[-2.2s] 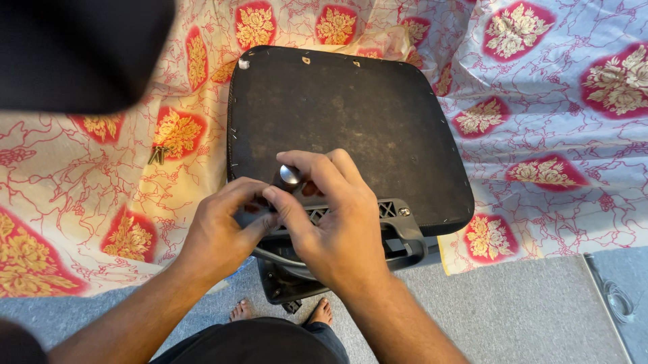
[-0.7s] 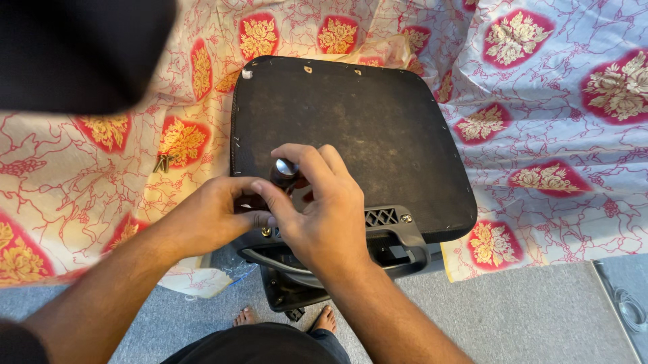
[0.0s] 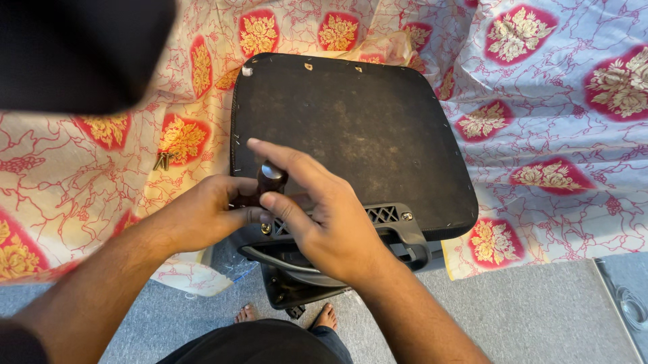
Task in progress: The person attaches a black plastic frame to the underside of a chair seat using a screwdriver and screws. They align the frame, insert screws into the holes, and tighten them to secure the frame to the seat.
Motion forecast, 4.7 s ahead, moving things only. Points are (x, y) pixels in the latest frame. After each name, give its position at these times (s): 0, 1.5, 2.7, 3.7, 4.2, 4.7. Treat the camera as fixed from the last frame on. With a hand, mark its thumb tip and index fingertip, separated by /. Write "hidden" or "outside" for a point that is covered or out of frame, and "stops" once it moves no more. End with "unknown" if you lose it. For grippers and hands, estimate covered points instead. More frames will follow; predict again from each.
screwdriver with dark red and black handle: (270, 182) (306, 204) hidden hidden hidden (288, 208)
left hand: (267, 217)/(276, 208) (254, 235)/(251, 201) (263, 228)/(225, 183) (260, 231)/(225, 188) (258, 226)/(223, 186) (262, 227)/(228, 182)
right hand: (266, 200)/(261, 154) (284, 214)/(296, 198) (275, 225)/(283, 217) (294, 228)/(292, 217) (312, 240)/(310, 229) (301, 219)/(302, 217)

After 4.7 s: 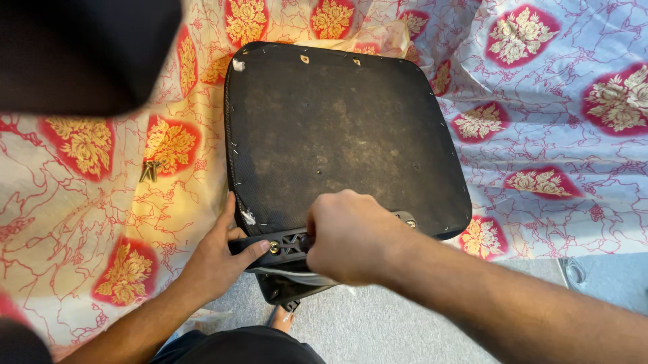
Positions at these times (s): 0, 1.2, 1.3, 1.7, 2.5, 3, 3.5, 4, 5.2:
screwdriver with dark red and black handle: (307, 241) (299, 239) (300, 238) (302, 236) (366, 286) (402, 261) (394, 251) (388, 239) (387, 212)
left hand: (266, 246)/(224, 196) (264, 244)/(222, 195) (263, 244)/(223, 193) (263, 247)/(224, 197) (256, 250)/(215, 201) (297, 249)/(296, 219) (335, 244)/(335, 232) stops
right hand: (324, 254)/(320, 249) (315, 255)/(308, 239) (313, 272)/(300, 251) (322, 242)/(308, 236) (370, 307)/(365, 276) (404, 276)/(404, 247) (397, 268)/(390, 244) (392, 250)/(398, 239) (362, 208)/(377, 188)

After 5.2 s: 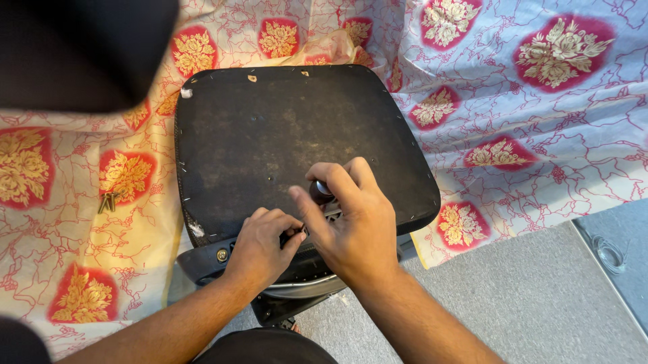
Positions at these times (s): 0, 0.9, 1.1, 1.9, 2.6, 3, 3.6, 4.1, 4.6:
screwdriver with dark red and black handle: (320, 193) (321, 195) (320, 195) (315, 179) (326, 180) (318, 189) (300, 200) (315, 201) (317, 190)
left hand: (304, 237)/(300, 231) (303, 238)/(298, 229) (304, 238)/(300, 228) (331, 196)/(326, 172) (337, 193)/(342, 149) (329, 182)/(342, 143) (313, 182)/(322, 171) (328, 183)/(340, 172) (340, 193)/(340, 174)
right hand: (295, 192)/(307, 172) (318, 186)/(319, 138) (305, 194)/(307, 147) (297, 194)/(321, 137) (313, 206)/(327, 165) (317, 226)/(332, 192) (328, 256)/(336, 232) (298, 210)/(309, 183) (300, 204)/(316, 177)

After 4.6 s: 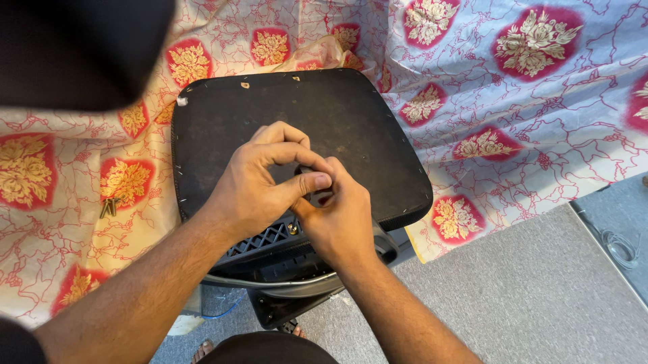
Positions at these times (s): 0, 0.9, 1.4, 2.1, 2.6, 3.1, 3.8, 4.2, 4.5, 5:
left hand: (325, 182)/(325, 165) (308, 176)/(318, 164) (306, 184)/(316, 163) (313, 183)/(320, 174) (316, 187)/(322, 177) (303, 177)/(313, 165) (316, 186)/(324, 173) (312, 181)/(324, 167) (304, 174)/(319, 160) (309, 183)/(318, 167)
right hand: (291, 196)/(306, 171) (281, 194)/(292, 164) (284, 197)/(288, 173) (289, 194)/(308, 174) (289, 198)/(299, 177) (283, 194)/(286, 179) (286, 199)/(304, 180) (291, 195)/(305, 175) (289, 195)/(299, 174) (280, 201)/(296, 174)

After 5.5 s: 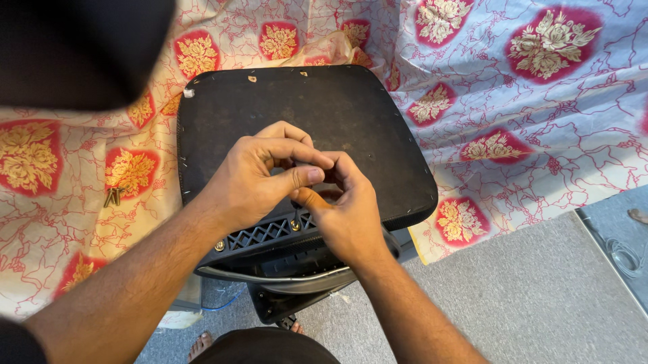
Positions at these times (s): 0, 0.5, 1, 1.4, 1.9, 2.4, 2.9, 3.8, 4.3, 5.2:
left hand: (317, 176)/(329, 164) (318, 178)/(331, 167) (321, 183)/(325, 163) (317, 176)/(328, 161) (309, 173)/(322, 159) (309, 175)/(321, 158) (313, 179)/(315, 159) (313, 174)/(319, 157) (305, 175)/(313, 161) (310, 172)/(310, 156)
right hand: (292, 189)/(304, 167) (299, 193)/(306, 170) (295, 195)/(308, 168) (293, 191)/(307, 175) (294, 189)/(305, 171) (293, 191)/(299, 173) (296, 193)/(294, 175) (297, 188)/(299, 167) (292, 194)/(297, 172) (299, 188)/(292, 173)

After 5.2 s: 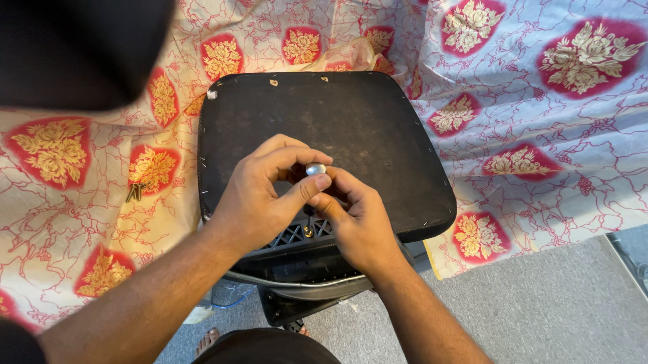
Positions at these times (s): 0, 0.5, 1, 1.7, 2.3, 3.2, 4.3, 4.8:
screwdriver with dark red and black handle: (314, 185) (312, 181) (321, 180) (318, 179) (355, 178) (425, 189) (397, 172) (400, 169)
left hand: (325, 181)/(326, 164) (322, 179)/(322, 160) (338, 182)/(336, 161) (327, 180)/(338, 161) (316, 173)/(325, 150) (331, 261)/(342, 216) (332, 254)/(342, 209) (337, 244)/(342, 204)
right hand: (312, 195)/(306, 180) (306, 190)/(308, 169) (318, 190)/(311, 169) (312, 190)/(310, 169) (338, 182)/(360, 154) (419, 188)/(443, 162) (381, 180)/(396, 141) (384, 164)/(401, 141)

